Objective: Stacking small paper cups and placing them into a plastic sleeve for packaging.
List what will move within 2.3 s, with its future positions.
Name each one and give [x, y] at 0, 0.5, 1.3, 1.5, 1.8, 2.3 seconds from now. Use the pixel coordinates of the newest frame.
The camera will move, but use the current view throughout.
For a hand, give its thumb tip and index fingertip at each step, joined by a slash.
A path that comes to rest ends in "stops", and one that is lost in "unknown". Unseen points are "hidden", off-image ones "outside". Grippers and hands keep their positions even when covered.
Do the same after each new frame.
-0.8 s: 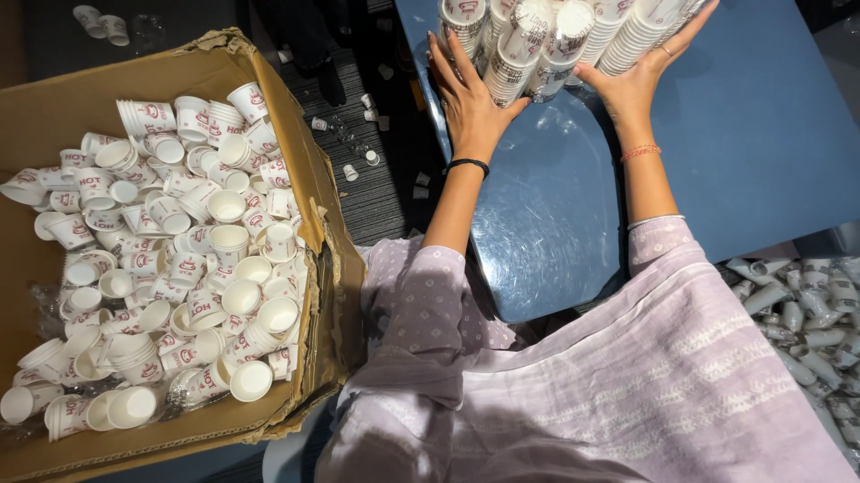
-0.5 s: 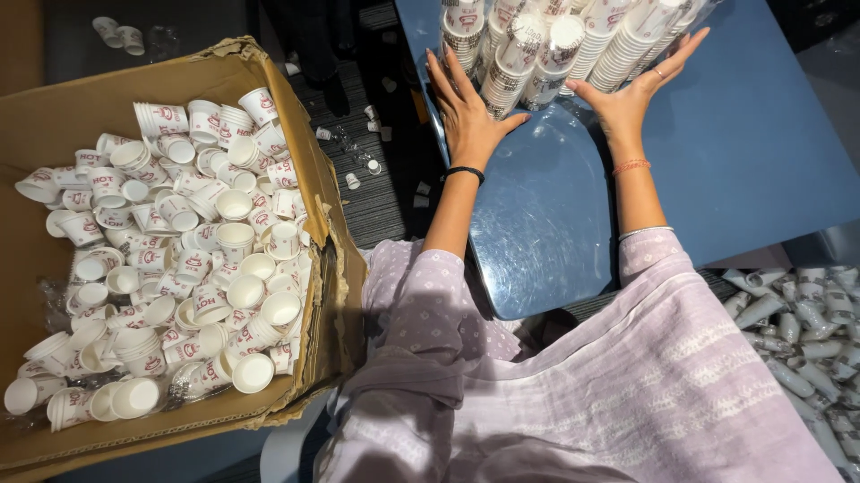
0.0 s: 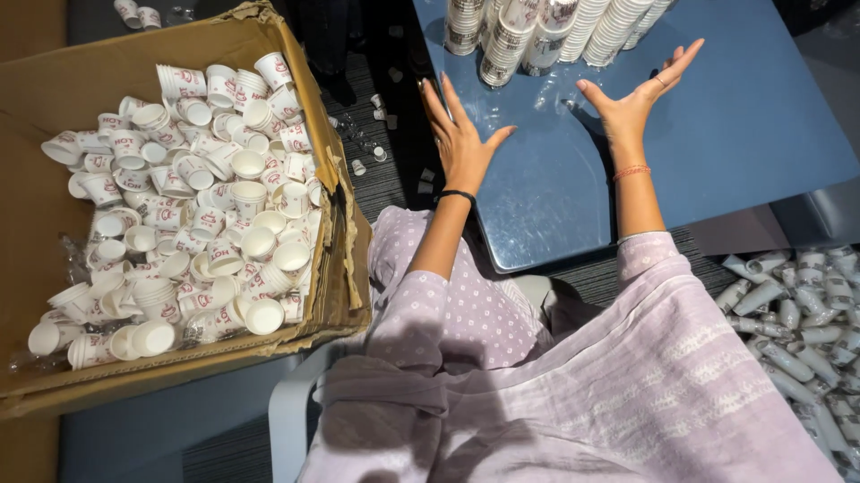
left hand: [512, 128]/[440, 76] [472, 272]/[473, 267] [310, 324]/[287, 330] [315, 327]/[304, 334] [333, 335]/[319, 366] [259, 315]/[254, 257]
right hand: [586, 93]/[699, 49] [590, 111]/[676, 64] unknown

